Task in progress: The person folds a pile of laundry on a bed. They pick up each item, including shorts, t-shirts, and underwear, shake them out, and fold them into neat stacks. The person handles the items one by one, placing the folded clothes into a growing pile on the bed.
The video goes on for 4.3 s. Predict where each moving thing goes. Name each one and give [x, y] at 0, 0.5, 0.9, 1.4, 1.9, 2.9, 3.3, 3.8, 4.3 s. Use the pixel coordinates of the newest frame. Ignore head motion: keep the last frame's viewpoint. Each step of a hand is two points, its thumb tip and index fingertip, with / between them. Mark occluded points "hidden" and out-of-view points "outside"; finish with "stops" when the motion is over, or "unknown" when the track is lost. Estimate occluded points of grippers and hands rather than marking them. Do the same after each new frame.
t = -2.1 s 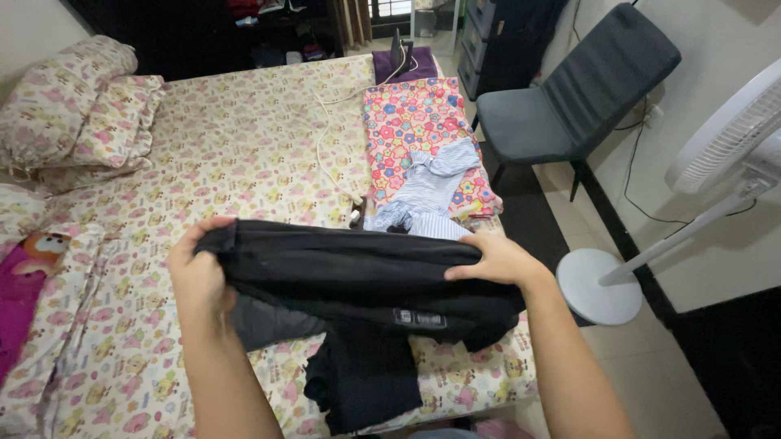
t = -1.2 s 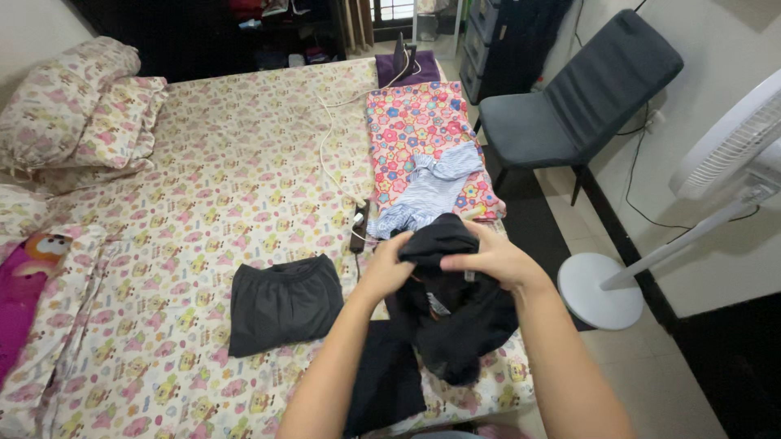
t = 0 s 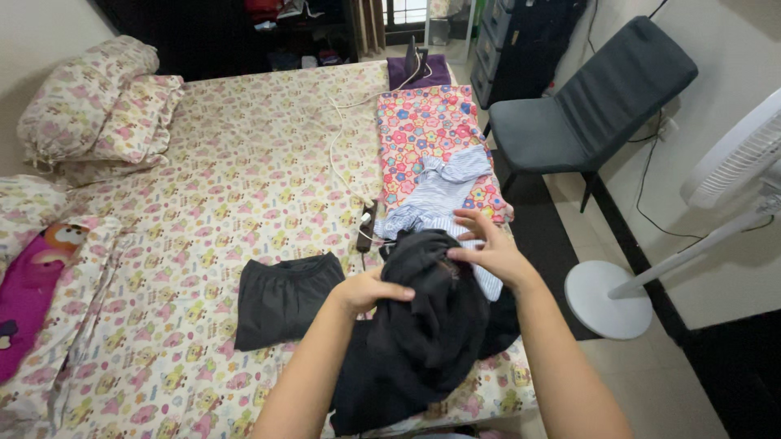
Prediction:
black t-shirt with orange trim: [421, 317] [403, 265] [421, 301] [406, 272] [362, 277] [410, 274] [429, 274] [422, 270] [369, 287]
left hand: [407, 293]/[421, 275] [373, 269]/[397, 241] [402, 291]/[419, 263] [301, 260]/[313, 247] [356, 243]/[375, 225] [300, 264]/[281, 256] [420, 273]/[427, 268] [376, 258]/[379, 250] [303, 261]/[266, 227]
right hand: [458, 253]/[457, 218] [420, 281]/[409, 276] [408, 287]/[395, 281] [568, 207]/[551, 197] [450, 259]/[446, 250] [519, 217]/[490, 189] [450, 241]/[435, 207] [484, 223]/[460, 209] [416, 277]/[398, 252]

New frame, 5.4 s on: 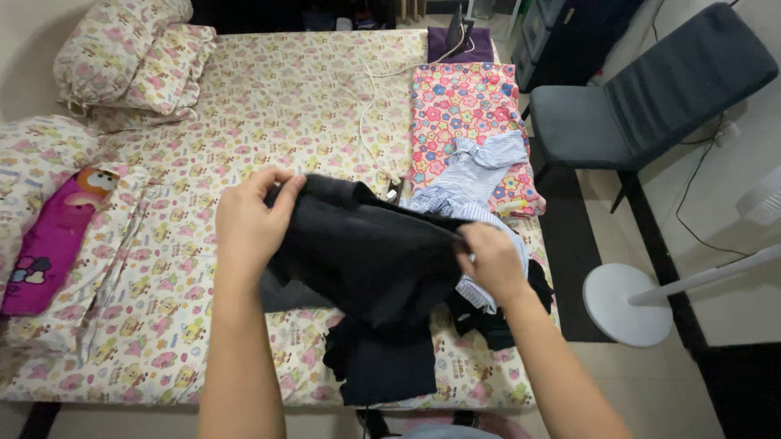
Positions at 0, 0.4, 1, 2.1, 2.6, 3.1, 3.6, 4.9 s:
black t-shirt with orange trim: [360, 250] [382, 253] [381, 261] [406, 230] [403, 286] [383, 329] [379, 233] [380, 378]
left hand: [307, 182]/[295, 180] [301, 209]/[295, 205] [207, 210]/[208, 206] [367, 226]/[342, 152] [339, 255]/[352, 244] [335, 287]/[346, 288] [321, 267]/[324, 273] [487, 291]/[503, 277]
right hand: [458, 251]/[462, 234] [510, 205]/[509, 195] [512, 237]/[504, 221] [432, 182]/[403, 138] [486, 218]/[471, 208] [420, 286]/[407, 289] [420, 259]/[417, 254] [562, 325]/[570, 314]

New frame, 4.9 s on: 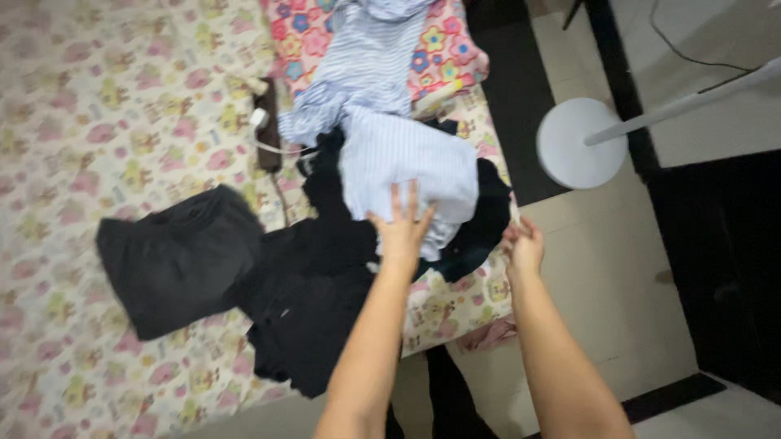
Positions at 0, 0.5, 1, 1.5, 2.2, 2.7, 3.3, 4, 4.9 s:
navy t-shirt: [486, 219] [486, 219] [486, 219] [486, 219] [486, 219] [486, 219] [486, 219] [605, 266] hidden
blue striped shorts: [409, 177] [384, 159] [365, 171] [272, 207] [116, 343] [236, 236] [323, 181] [342, 161] hidden
black t-shirt with white print: [336, 183] [336, 183] [422, 219] [348, 220] [276, 257] [326, 228] [308, 259] [360, 255] [310, 416]
left hand: [418, 226]/[435, 203] [360, 193]/[360, 178] [328, 203]/[328, 188] [268, 274]/[279, 254] [196, 343]/[201, 331] [296, 279]/[268, 245] [366, 226]/[337, 192] [357, 197]/[347, 162] outside
right hand: [511, 231]/[519, 214] [462, 255]/[466, 249] [495, 253]/[481, 243] [315, 340]/[324, 313] [445, 244]/[456, 238] [361, 252]/[353, 224] [418, 256]/[411, 241] [649, 232]/[636, 219] unknown

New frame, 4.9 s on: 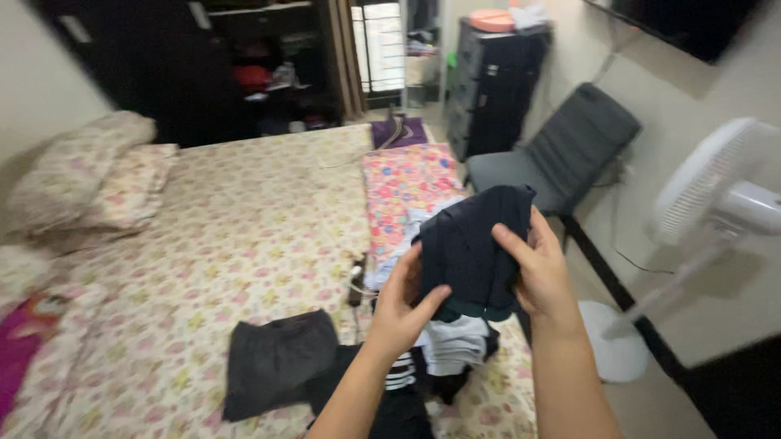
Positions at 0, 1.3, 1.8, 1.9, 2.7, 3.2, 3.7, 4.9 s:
navy t-shirt: [473, 254] [380, 304] [413, 295] [426, 287] [430, 321] [435, 317] [414, 320] [425, 345]
left hand: [446, 296]/[422, 247] [331, 294]/[328, 287] [427, 290]/[402, 238] [436, 305]/[425, 260] [439, 251]/[439, 231] [382, 256]/[384, 248] [394, 296]/[384, 275] [399, 321]/[392, 284]
right hand: [497, 231]/[498, 202] [440, 234]/[428, 235] [451, 251]/[443, 234] [488, 239]/[481, 222] [434, 294]/[452, 231] [459, 263]/[449, 241] [453, 264]/[443, 251] [443, 299]/[437, 290]

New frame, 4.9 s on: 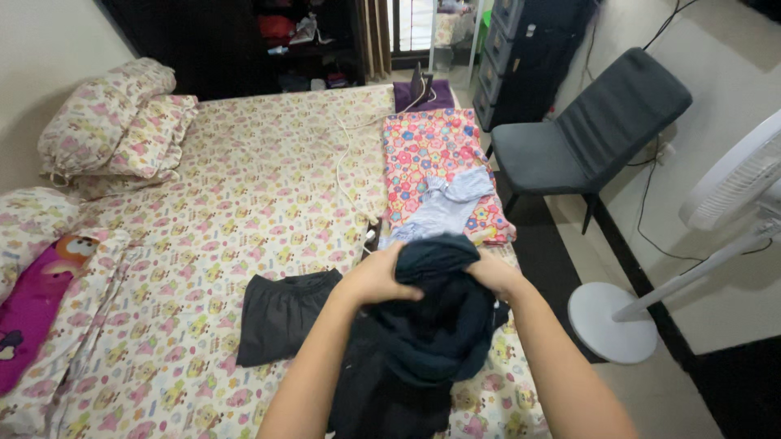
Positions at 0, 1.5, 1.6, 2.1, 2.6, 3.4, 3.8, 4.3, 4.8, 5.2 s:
navy t-shirt: [436, 311] [370, 258] [380, 262] [413, 313] [409, 267] [387, 227] [351, 293] [398, 334] [388, 293] [406, 279]
left hand: [411, 286]/[407, 249] [324, 207]/[352, 200] [381, 221]/[396, 214] [399, 251]/[411, 249] [322, 247]/[331, 240] [377, 203]/[364, 204] [341, 303]/[319, 301] [398, 280]/[404, 277] [372, 245]/[378, 222] [408, 261]/[395, 214]
right hand: [457, 268]/[452, 259] [523, 246]/[532, 243] [493, 237]/[483, 236] [433, 263]/[413, 259] [540, 205]/[544, 195] [437, 269]/[451, 242] [464, 251]/[471, 215] [415, 289]/[410, 287] [408, 292]/[405, 286] [404, 309]/[391, 292]

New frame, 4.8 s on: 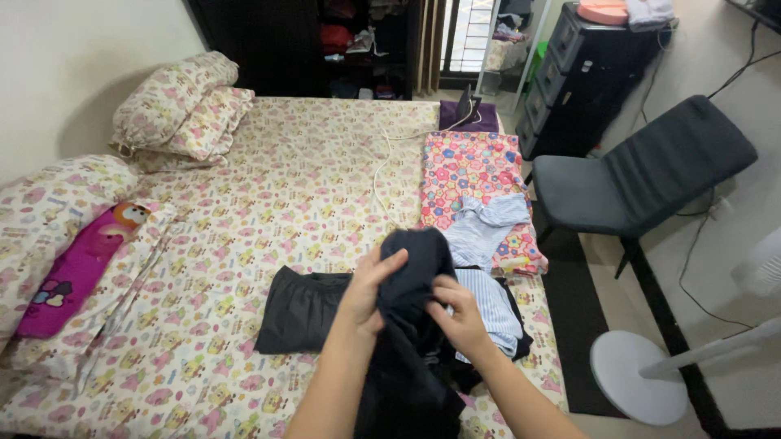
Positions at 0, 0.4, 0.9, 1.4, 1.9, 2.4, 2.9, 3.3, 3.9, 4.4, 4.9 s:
navy t-shirt: [412, 305] [430, 296] [432, 322] [392, 289] [443, 328] [442, 341] [408, 325] [400, 343] [360, 321] [385, 277] [414, 361]
left hand: [405, 255]/[413, 234] [439, 276]/[430, 228] [429, 319]/[438, 286] [304, 259]/[303, 244] [422, 320]/[438, 295] [348, 332]/[369, 317] [269, 340]/[297, 293] [259, 310]/[255, 309] [288, 231]/[283, 220] [364, 272]/[329, 216] [337, 321]/[357, 317]
right hand: [431, 308]/[429, 301] [423, 327]/[411, 307] [412, 319]/[398, 319] [550, 245]/[547, 236] [442, 302]/[434, 286] [486, 270]/[482, 269] [504, 253]/[501, 241] [519, 275]/[516, 253] [410, 204]/[405, 197] [412, 239]/[396, 221] [474, 298]/[447, 274]

